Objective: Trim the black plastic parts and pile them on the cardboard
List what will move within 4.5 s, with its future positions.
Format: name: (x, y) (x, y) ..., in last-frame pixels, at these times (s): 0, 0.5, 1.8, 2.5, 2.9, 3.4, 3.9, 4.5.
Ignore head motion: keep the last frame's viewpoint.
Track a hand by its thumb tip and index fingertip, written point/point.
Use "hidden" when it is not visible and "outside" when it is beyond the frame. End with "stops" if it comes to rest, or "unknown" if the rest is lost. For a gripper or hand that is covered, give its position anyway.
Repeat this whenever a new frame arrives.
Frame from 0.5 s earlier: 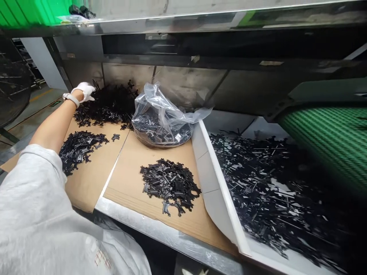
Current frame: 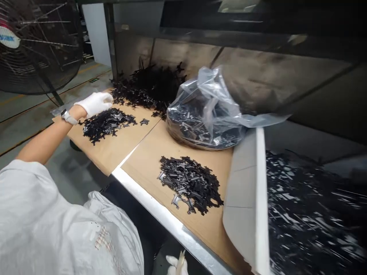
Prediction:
metal utility knife: hidden (156, 258) (171, 241) (177, 226) (188, 211) (173, 213) (156, 209) (187, 201)
small black plastic part: hidden hidden hidden (140, 157) (174, 195) (163, 190) (149, 197) (163, 197)
left hand: (111, 105)/(112, 101) (110, 135)/(109, 119) (120, 135)/(117, 129) (143, 149)/(139, 154) (172, 186)/(174, 190) (166, 177)/(160, 187) (151, 203)/(163, 193) (158, 203)/(164, 203)

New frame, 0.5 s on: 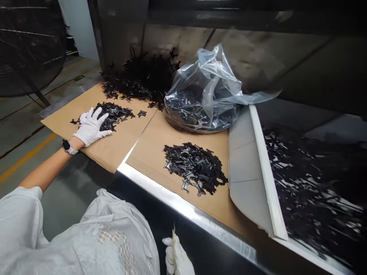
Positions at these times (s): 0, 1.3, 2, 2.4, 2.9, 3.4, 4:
metal utility knife: (174, 246) (188, 227) (196, 211) (207, 195) (192, 200) (177, 199) (207, 184)
small black plastic part: hidden hidden (148, 149) (190, 181) (179, 178) (168, 188) (182, 185)
left hand: (109, 132)/(105, 116) (119, 130)/(114, 125) (150, 140)/(145, 147) (187, 172)/(187, 177) (180, 165)/(173, 176) (169, 194)/(182, 181) (180, 192)/(184, 191)
right hand: (173, 239)/(162, 245) (181, 219)/(169, 224) (176, 199)/(169, 200) (197, 179)/(189, 184) (200, 202)/(176, 192) (175, 200)/(168, 185) (189, 169)/(175, 173)

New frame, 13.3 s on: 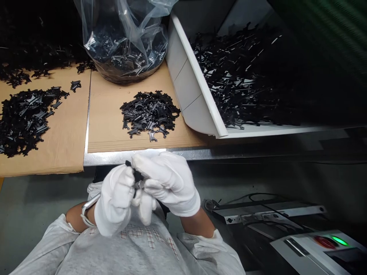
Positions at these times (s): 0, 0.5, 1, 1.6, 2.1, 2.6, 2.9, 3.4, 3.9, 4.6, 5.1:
metal utility knife: hidden (164, 156) (171, 146) (147, 160) (165, 143) (189, 140) (181, 140) (173, 146) (163, 152) (133, 176) (137, 187)
small black plastic part: (135, 173) (136, 172) (140, 160) (137, 156) (135, 158) hidden hidden hidden hidden hidden hidden
small black plastic part: hidden hidden hidden hidden hidden hidden hidden (35, 111) (129, 149) (132, 166) (136, 179)
left hand: (131, 166)/(132, 197) (141, 166)/(136, 184) (130, 156)/(135, 167) (136, 163)/(128, 166) (136, 158)/(128, 166) (121, 123)/(113, 126) (50, 128)/(42, 125) (47, 120)/(50, 117) (137, 154)/(131, 148) (128, 146)/(133, 164) (134, 152)/(139, 175)
right hand: (143, 186)/(127, 167) (133, 155)/(136, 161) (137, 147)/(149, 159) (151, 166)/(138, 145) (167, 148)/(153, 135) (183, 142)/(178, 135) (176, 145)/(171, 132) unknown

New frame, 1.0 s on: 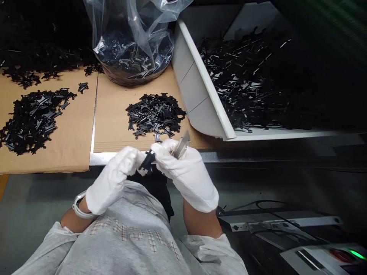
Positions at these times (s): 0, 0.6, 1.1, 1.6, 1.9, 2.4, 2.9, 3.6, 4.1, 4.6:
metal utility knife: (180, 147) (155, 161) (173, 144) (196, 142) (188, 142) (180, 147) (171, 153) (144, 175) (148, 186) (148, 185)
small black plastic part: hidden hidden hidden hidden hidden (45, 111) (136, 150) (141, 166) (145, 178) (144, 177)
left hand: (139, 156)/(142, 167) (145, 163)/(136, 166) (144, 158)/(135, 166) (128, 124)/(119, 127) (58, 127)/(50, 125) (56, 120)/(59, 117) (144, 154)/(139, 148) (137, 146)/(142, 164) (144, 152)/(148, 175) (141, 154)/(151, 156)
right hand: (145, 147)/(156, 160) (160, 166)/(146, 145) (175, 149)/(161, 136) (190, 143)/(185, 137) (183, 147)/(178, 133) unknown

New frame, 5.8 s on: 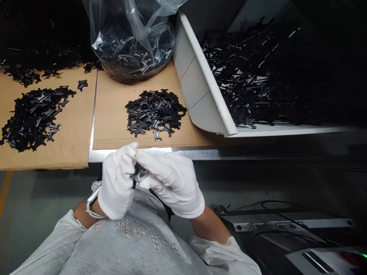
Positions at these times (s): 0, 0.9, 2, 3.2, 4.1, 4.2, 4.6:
metal utility knife: (140, 176) (141, 178) (169, 148) (160, 136) (176, 142) (173, 141) (154, 149)
small black plastic part: (138, 170) (137, 175) (137, 162) (134, 158) hidden hidden hidden
small black plastic part: hidden hidden hidden hidden hidden (57, 129) (97, 131)
left hand: (131, 150)/(146, 145) (130, 157)/(141, 148) (142, 142)/(143, 164) (133, 148)/(124, 164) (56, 131)/(58, 129) (55, 131)/(56, 132) (96, 123)/(95, 132)
right hand: (141, 182)/(127, 148) (144, 184)/(132, 149) (134, 150)/(144, 158) (162, 141)/(151, 133) (173, 143)/(172, 141) (171, 145)/(170, 141) (156, 153)/(152, 153)

